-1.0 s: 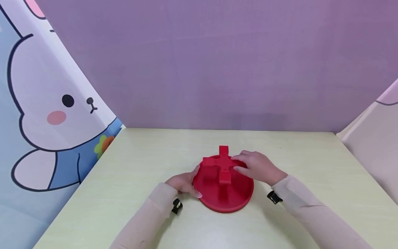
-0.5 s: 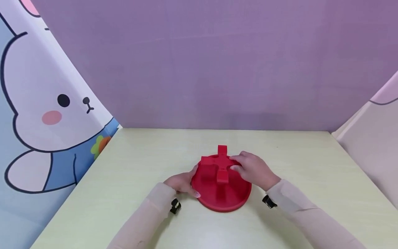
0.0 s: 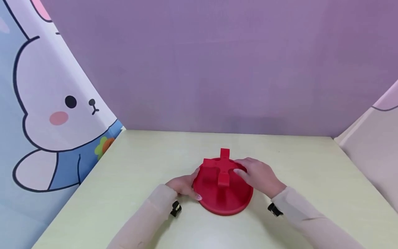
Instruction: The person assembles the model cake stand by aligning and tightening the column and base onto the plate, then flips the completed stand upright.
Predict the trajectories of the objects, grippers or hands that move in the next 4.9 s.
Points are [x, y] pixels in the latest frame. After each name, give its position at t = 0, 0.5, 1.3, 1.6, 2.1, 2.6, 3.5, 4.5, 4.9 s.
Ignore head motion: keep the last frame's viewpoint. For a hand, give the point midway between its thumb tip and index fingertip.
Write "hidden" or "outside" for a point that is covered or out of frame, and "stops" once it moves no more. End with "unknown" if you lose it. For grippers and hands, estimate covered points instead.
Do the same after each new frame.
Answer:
red model cake stand: [223, 185] [223, 185] [223, 185] [223, 185] [223, 184] [223, 185] [222, 191] [217, 178] [221, 173]
left hand: [200, 184] [201, 182] [196, 179] [199, 181] [199, 182] [199, 185] [196, 188] [191, 176] [192, 177]
right hand: [234, 169] [251, 163] [253, 179] [249, 183] [248, 186] [245, 184] [247, 187] [243, 180] [248, 176]

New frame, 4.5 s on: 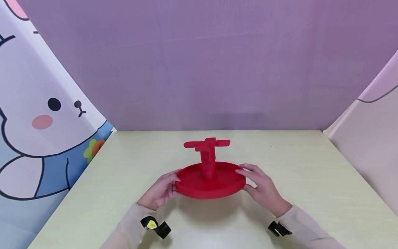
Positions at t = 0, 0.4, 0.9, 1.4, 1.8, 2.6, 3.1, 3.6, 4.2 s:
red model cake stand: [210, 176] [213, 171] [217, 166] [218, 162] [218, 165] [215, 167] [216, 168] [216, 170] [216, 171]
left hand: [184, 175] [184, 176] [184, 169] [187, 166] [186, 165] [187, 163] [187, 164] [188, 167] [189, 167]
right hand: [235, 177] [240, 173] [245, 169] [247, 165] [249, 165] [244, 167] [245, 166] [244, 169] [244, 172]

